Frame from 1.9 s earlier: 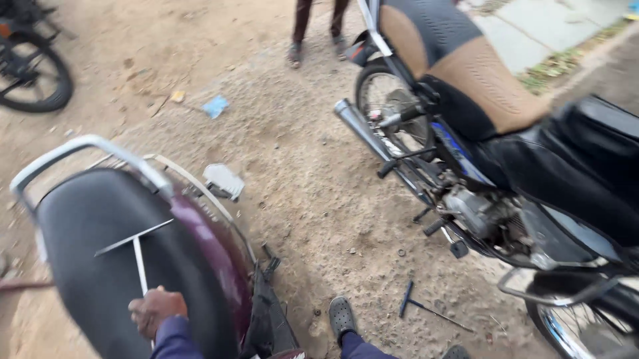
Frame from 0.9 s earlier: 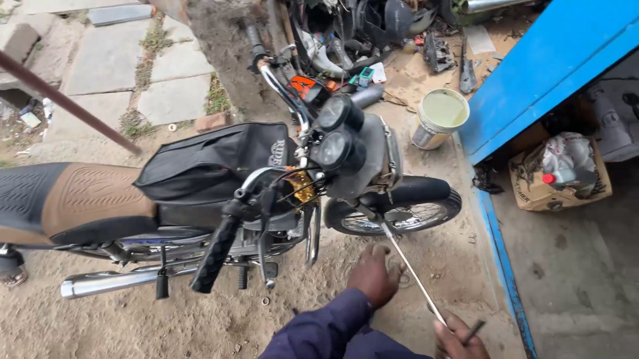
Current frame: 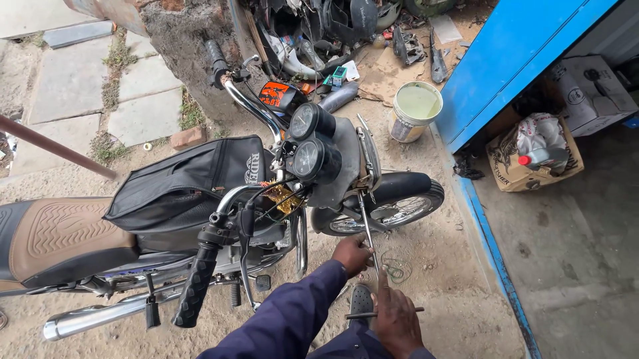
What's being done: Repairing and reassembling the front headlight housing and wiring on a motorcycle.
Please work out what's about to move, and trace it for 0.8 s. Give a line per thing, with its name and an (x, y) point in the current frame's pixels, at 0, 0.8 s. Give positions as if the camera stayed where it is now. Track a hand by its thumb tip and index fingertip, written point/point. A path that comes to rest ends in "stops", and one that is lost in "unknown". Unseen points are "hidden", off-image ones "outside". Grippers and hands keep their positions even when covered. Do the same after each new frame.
left hand: (372, 248)/(369, 239) (227, 264)/(204, 259)
right hand: (377, 301)/(386, 267) (406, 282)/(380, 285)

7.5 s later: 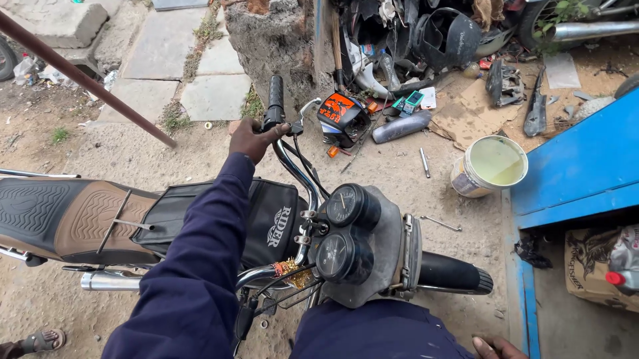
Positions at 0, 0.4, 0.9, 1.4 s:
motorcycle handlebar with twin gauges: (312, 231) (302, 220) stops
left hand: (286, 129)/(260, 133) (281, 126)/(262, 125) (277, 133)/(257, 120) (274, 131)/(251, 113)
right hand: (478, 338)/(478, 337) (474, 343)/(474, 345) (471, 351)/(471, 350) (469, 358)/(471, 356)

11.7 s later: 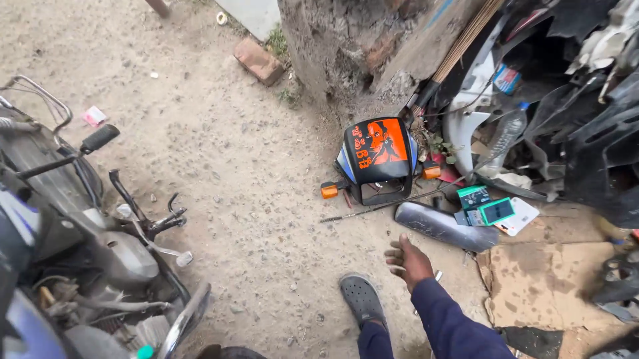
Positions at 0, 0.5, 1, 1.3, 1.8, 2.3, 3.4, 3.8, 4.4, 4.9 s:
black headlight cowl with orange decal: (379, 158) (359, 118) (339, 206) (251, 317) outside outside outside outside outside outside
right hand: (406, 238)/(392, 248) (380, 130)/(370, 135) (374, 209)/(370, 203) (317, 302)/(318, 262) (464, 348)/(453, 312) (481, 356)/(466, 328) outside outside outside/(254, 353) (224, 344)/(226, 333)

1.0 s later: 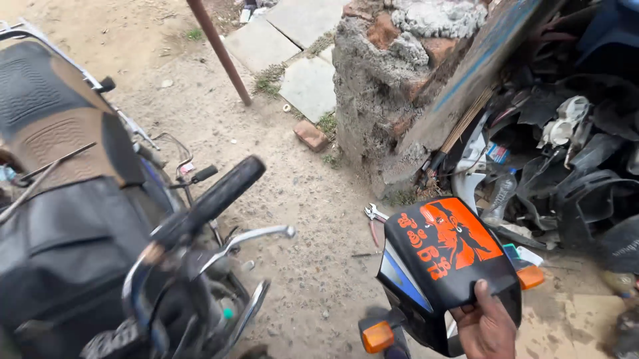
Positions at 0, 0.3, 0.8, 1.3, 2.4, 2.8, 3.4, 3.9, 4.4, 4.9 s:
black headlight cowl with orange decal: (447, 264) outside outside outside outside outside outside outside outside outside
right hand: (482, 280)/(471, 267) outside outside outside outside outside outside outside (290, 341)/(288, 310) (284, 354)/(291, 344)

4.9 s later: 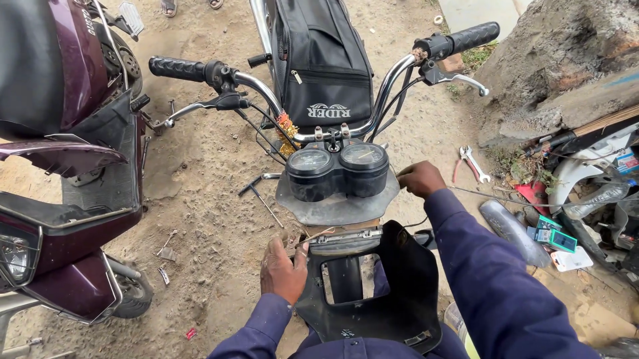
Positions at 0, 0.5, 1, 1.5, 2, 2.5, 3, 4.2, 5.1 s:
black headlight cowl with orange decal: (369, 291) (378, 289) (377, 297) (372, 299) (375, 300) (379, 301) (379, 299) (375, 287) (381, 299)
left hand: (304, 245)/(286, 235) (367, 273)/(364, 271) (381, 278)/(381, 266) (381, 281)/(380, 271) (402, 269)/(377, 228) (387, 257)/(361, 226) (382, 245)/(364, 219) (384, 248)/(368, 225) (382, 249)/(364, 234)
right hand: (400, 178)/(401, 180) (403, 204)/(400, 202) (426, 187)/(424, 182) (435, 166)/(431, 167) (408, 204)/(400, 201) (399, 218)/(388, 216) (384, 215)/(380, 213) (382, 216)/(381, 215) (382, 224)/(376, 221)

